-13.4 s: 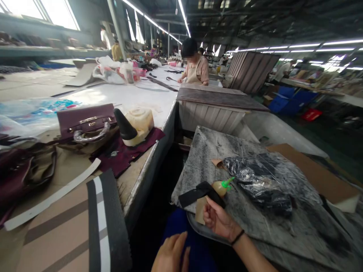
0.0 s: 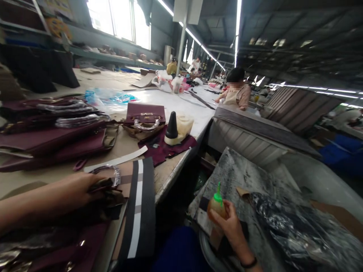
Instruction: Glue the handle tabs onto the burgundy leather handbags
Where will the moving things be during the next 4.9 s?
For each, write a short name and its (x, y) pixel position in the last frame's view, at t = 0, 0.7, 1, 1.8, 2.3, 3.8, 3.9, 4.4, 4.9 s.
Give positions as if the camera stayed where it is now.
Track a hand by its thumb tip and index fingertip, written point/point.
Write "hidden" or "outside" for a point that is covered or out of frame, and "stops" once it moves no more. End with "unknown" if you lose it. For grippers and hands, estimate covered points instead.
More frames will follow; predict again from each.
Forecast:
glue bottle with green nozzle: (217, 209) hidden hidden hidden (257, 239) hidden hidden hidden (161, 211)

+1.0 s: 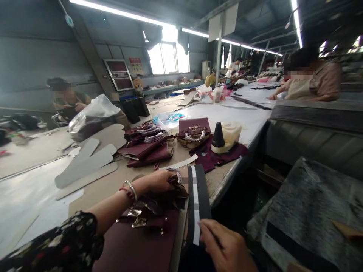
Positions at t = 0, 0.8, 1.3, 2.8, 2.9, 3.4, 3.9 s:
burgundy handbag with olive lining pulled out: (142, 234) (139, 219) (141, 221) (141, 227) (135, 231) (133, 234) (136, 227)
glue bottle with green nozzle: hidden hidden outside hidden hidden hidden (221, 209)
left hand: (172, 188)/(174, 188) (159, 205)/(170, 195) (163, 202)/(168, 199) (173, 200)/(170, 200) (167, 200)/(166, 201) (165, 196)/(168, 197) (165, 192)/(170, 190)
right hand: (209, 233)/(200, 231) (170, 195)/(168, 203) (184, 200)/(183, 186) unknown

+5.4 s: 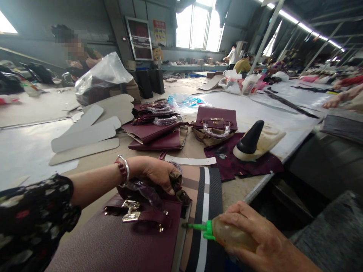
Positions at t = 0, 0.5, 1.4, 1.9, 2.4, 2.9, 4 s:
burgundy handbag with olive lining pulled out: (125, 234) (124, 237) (122, 243) (122, 244) (116, 251) (107, 266) outside
glue bottle with green nozzle: (231, 233) (232, 250) (230, 246) (231, 218) (229, 258) outside outside
left hand: (171, 197)/(176, 195) (171, 197)/(175, 195) (170, 198)/(175, 196) (170, 198)/(175, 196) (170, 199)/(174, 197) (166, 201)/(173, 199) (129, 201)/(154, 199)
right hand: (230, 243)/(217, 225) (231, 263)/(216, 240) (231, 260)/(215, 236) (229, 226)/(222, 210) outside/(213, 248) outside outside

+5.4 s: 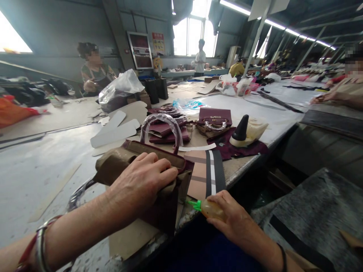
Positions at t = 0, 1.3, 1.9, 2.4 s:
burgundy handbag with olive lining pulled out: (147, 185) (120, 216) (90, 253) (120, 187)
glue bottle with green nozzle: (212, 210) (212, 221) (212, 243) (219, 219)
left hand: (163, 182)/(173, 178) (143, 220)/(158, 212) outside/(134, 265) (126, 194)/(143, 184)
right hand: (213, 218)/(207, 204) (211, 230)/(206, 213) (211, 255)/(204, 233) (219, 233)/(214, 210)

